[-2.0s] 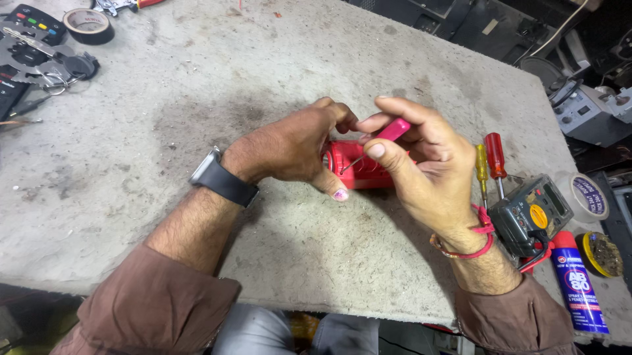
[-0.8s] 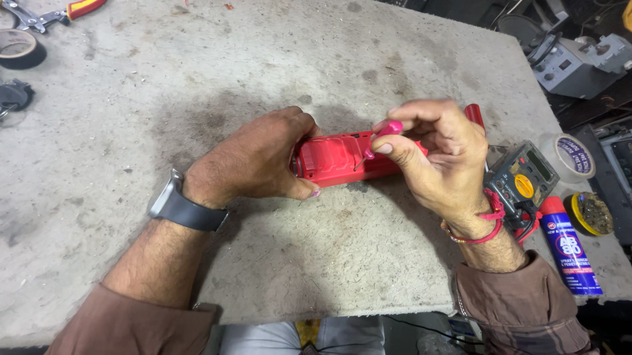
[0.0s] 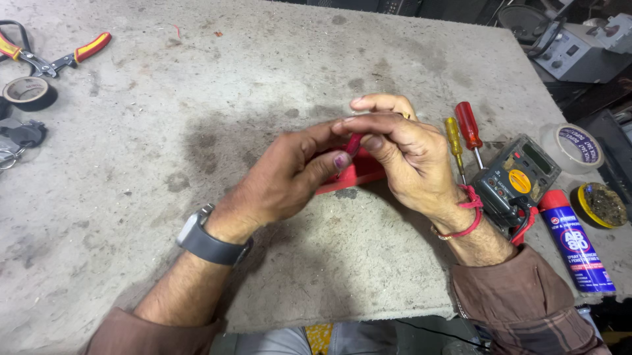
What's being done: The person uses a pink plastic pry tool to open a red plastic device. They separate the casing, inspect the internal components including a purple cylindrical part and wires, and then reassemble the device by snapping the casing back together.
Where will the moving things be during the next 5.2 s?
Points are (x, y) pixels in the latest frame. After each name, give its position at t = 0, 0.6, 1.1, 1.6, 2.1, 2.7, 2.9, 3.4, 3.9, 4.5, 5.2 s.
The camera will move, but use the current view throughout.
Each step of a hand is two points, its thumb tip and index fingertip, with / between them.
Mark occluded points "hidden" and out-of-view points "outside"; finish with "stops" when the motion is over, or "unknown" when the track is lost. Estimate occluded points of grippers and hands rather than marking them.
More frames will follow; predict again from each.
pink-handled screwdriver: (354, 145) (354, 140) (357, 145) (352, 145) (356, 142) (383, 127) (419, 118) (366, 169) (363, 164) (447, 130) (397, 159)
red plastic device body: (352, 174) (352, 174) (352, 174) (352, 174) (352, 174) (348, 171) (336, 174) (333, 169) (329, 172) (317, 165) (318, 167)
red ribbed casing cover: (359, 165) (359, 165) (359, 165) (359, 165) (359, 165) (348, 158) (337, 161) (333, 160) (328, 158) (317, 159) (318, 161)
left hand: (347, 160)/(362, 141) (361, 159)/(363, 149) (365, 162)/(351, 153) (368, 168)/(364, 139) (364, 163)/(346, 155) (343, 190)/(325, 112) (305, 180)/(316, 136) (287, 167)/(310, 132) (290, 182)/(312, 129) (265, 167)/(289, 124) (270, 163)/(289, 127)
right hand: (361, 143)/(349, 128) (370, 139)/(355, 127) (353, 148)/(349, 124) (358, 142)/(351, 121) (356, 150)/(351, 123) (400, 117)/(398, 93) (445, 101)/(443, 82) (376, 164)/(388, 148) (359, 167)/(373, 139) (478, 123)/(481, 100) (416, 162)/(416, 145)

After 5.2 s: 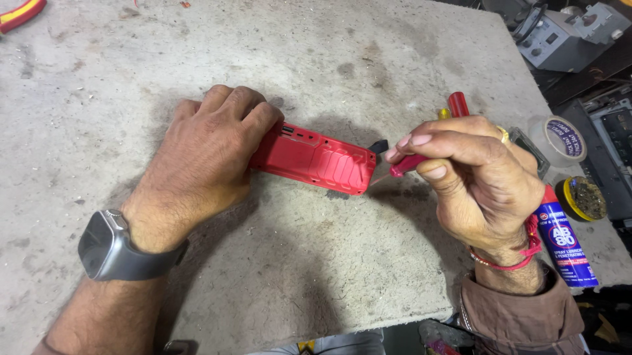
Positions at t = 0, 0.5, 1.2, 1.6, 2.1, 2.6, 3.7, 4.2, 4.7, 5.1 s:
pink-handled screwdriver: (405, 166) (388, 157) (386, 134) (390, 140) (485, 72) hidden (382, 124) stops
red plastic device body: (306, 164) (299, 160) (287, 156) (286, 155) (296, 142) (343, 123) (329, 127) (328, 120) (322, 131) (307, 134)
red ribbed casing cover: (306, 157) (299, 150) (288, 134) (288, 133) (299, 119) (359, 113) (346, 118) (345, 114) (340, 121) (325, 124)
left hand: (252, 158)/(274, 118) (233, 164)/(267, 118) (242, 174)/(229, 102) (244, 172)/(229, 105) (249, 154)/(241, 100) (344, 131)/(309, 47) (347, 170)/(345, 130) (347, 163)/(341, 125) (346, 192)/(347, 146) (327, 207)/(333, 154)
right hand: (423, 167)/(420, 146) (398, 150)/(398, 133) (396, 133)/(392, 98) (400, 124)/(398, 105) (467, 78)/(496, 41) (361, 174)/(358, 112) (354, 190)/(335, 156) (349, 187)/(335, 156) (339, 211)/(328, 168) (332, 217)/(330, 176)

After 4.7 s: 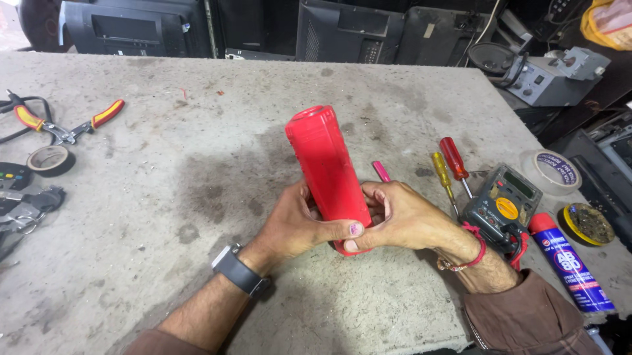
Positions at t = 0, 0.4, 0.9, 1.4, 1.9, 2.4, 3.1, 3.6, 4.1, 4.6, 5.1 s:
pink-handled screwdriver: (381, 173) (381, 173) (383, 173) (384, 174) (385, 175) (448, 131) (344, 200) (323, 197) (315, 194) (322, 191) (372, 187)
red plastic device body: (330, 179) (316, 182) (314, 171) (321, 176) (319, 180) (331, 179) (332, 181) (335, 182) (334, 180) (334, 182) (315, 186)
red ribbed casing cover: (345, 170) (331, 173) (314, 188) (322, 192) (319, 197) (333, 195) (327, 200) (324, 200) (319, 201) (326, 201) (315, 204)
left hand: (354, 230)/(353, 190) (339, 245)/(342, 198) (244, 173)/(255, 149) (292, 222)/(292, 160) (280, 221)/(288, 167) (288, 225)/(294, 167) (293, 230)/(296, 172) (297, 231)/(300, 175) (297, 229)/(300, 175) (295, 232)/(299, 176) (271, 220)/(284, 174)
right hand: (350, 248)/(339, 211) (345, 254)/(341, 218) (363, 199)/(363, 154) (356, 210)/(360, 163) (392, 174)/(388, 160) (449, 126)/(461, 96) (346, 205)/(356, 196) (329, 210)/(324, 196) (322, 210)/(314, 193) (340, 197)/(332, 183) (381, 192)/(392, 178)

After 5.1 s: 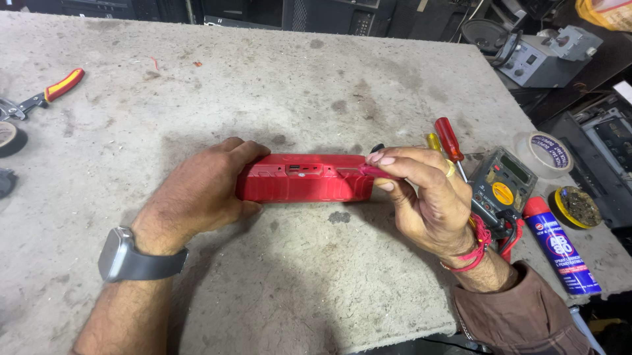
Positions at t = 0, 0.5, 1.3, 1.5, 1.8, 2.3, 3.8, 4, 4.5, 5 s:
pink-handled screwdriver: (367, 171) (354, 172) (339, 164) (343, 161) (344, 139) (322, 124) (339, 120) (346, 108) (341, 112) (344, 122)
red plastic device body: (304, 169) (303, 169) (303, 170) (301, 170) (306, 193) (308, 197) (316, 201) stops
red ribbed casing cover: (304, 187) (307, 185) (306, 181) (305, 180) (308, 179) (302, 178) (322, 179) stops
left hand: (258, 205)/(271, 155) (264, 216)/(273, 156) (267, 211)/(274, 154) (267, 209)/(273, 154) (264, 224)/(266, 181) (269, 224)/(267, 178) (340, 135)/(329, 126) (355, 118)/(344, 115) (350, 126)/(333, 126) (352, 131)/(336, 119)
right hand: (376, 176)/(389, 161) (358, 179)/(368, 169) (336, 173)/(341, 150) (349, 163)/(346, 148) (341, 140)/(340, 117) (326, 114)/(315, 97) (336, 108)/(332, 88) (345, 96)/(338, 84) (342, 103)/(338, 86) (337, 102)/(337, 88)

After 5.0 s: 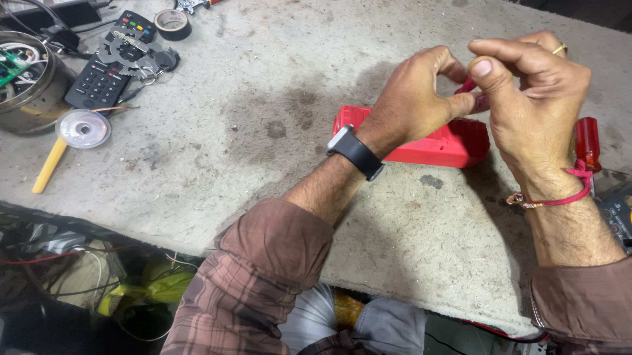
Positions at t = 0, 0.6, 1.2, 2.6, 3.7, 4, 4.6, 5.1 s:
red plastic device body: (415, 153) (415, 153) (415, 153) (396, 146) stops
red ribbed casing cover: (422, 141) (422, 141) (422, 141) (405, 129) (408, 123) (400, 118) (405, 72) (384, 86)
left hand: (469, 100)/(455, 84) (457, 101)/(446, 90) (463, 97)/(448, 100) (384, 154)/(384, 124) (379, 155)/(385, 115) (333, 149)/(341, 102) (354, 76)/(345, 34) (343, 90)/(337, 56)
right hand: (473, 58)/(477, 44) (464, 67)/(468, 37) (468, 64)/(466, 41) (425, 171)/(433, 115) (441, 163)/(447, 108) (447, 154)/(448, 106) (443, 102)/(455, 56) (417, 112)/(431, 72)

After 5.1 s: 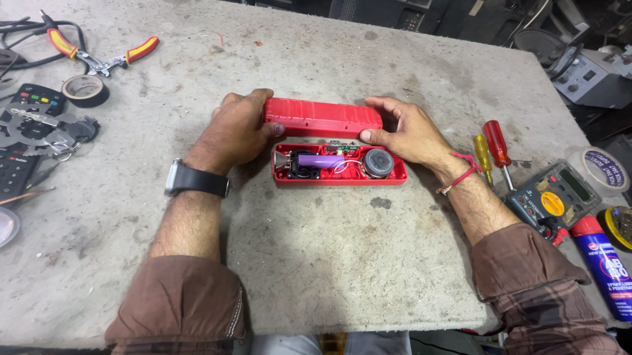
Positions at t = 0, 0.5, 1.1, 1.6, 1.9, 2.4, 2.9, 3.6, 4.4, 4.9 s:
red plastic device body: (339, 168) (340, 169) (332, 168) (337, 169) (335, 171) (333, 170) (324, 173) (330, 177) (333, 173) (333, 172)
left hand: (285, 128)/(272, 96) (276, 111)/(270, 93) (300, 145)/(299, 147) (317, 170)/(315, 157) (318, 168)/(316, 159) (319, 153)/(315, 154) (296, 173)/(304, 147) (309, 163)/(311, 162) (309, 173)/(309, 152) (307, 168)/(313, 151)
right hand: (358, 137)/(361, 99) (374, 202)/(374, 140) (362, 188)/(360, 168) (371, 166)/(369, 157) (370, 155)/(368, 145) (362, 155)/(360, 150) (339, 175)/(344, 160) (338, 166)/(342, 153) (368, 176)/(372, 170) (376, 166)/(382, 165)

